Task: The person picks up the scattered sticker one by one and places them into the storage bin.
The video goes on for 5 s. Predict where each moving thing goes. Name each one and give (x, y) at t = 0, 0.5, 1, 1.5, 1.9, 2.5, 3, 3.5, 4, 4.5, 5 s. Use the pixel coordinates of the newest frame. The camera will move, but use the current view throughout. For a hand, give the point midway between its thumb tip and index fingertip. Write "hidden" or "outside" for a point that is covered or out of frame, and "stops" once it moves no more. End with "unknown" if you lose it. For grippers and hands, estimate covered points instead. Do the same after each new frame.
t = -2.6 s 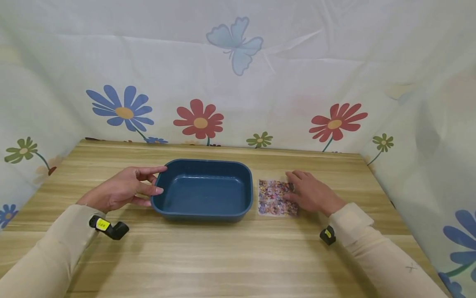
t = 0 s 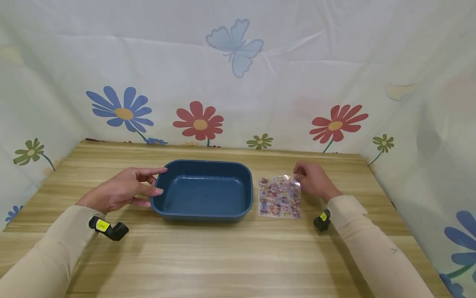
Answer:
clear sheet of colorful stickers: (280, 197) (279, 196) (280, 195) (280, 193) (281, 192) (282, 190) (280, 187) (276, 185) (271, 185) (266, 185) (259, 184)
right hand: (289, 175) (290, 177) (289, 177) (289, 175) (291, 174) (290, 172) (287, 170) (283, 168) (278, 168) (276, 167) (269, 165)

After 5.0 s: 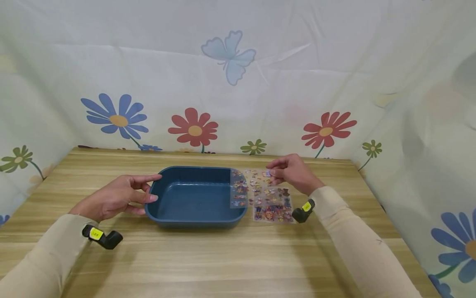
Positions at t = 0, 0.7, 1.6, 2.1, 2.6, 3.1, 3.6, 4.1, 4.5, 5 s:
clear sheet of colorful stickers: (254, 188) (242, 186) (230, 187) (221, 187) (214, 186) (208, 186) (204, 188) (201, 189) (199, 191) (200, 193)
right hand: (264, 169) (254, 166) (244, 166) (235, 166) (229, 165) (223, 165) (219, 166) (216, 167) (213, 168) (213, 171)

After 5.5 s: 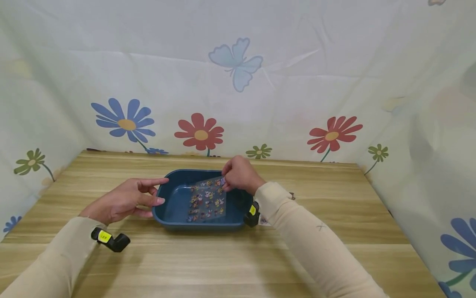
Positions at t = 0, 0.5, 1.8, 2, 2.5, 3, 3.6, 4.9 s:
right hand: (218, 177) (219, 178) (225, 183) (225, 182) (224, 181) (224, 182) (224, 182) (225, 186)

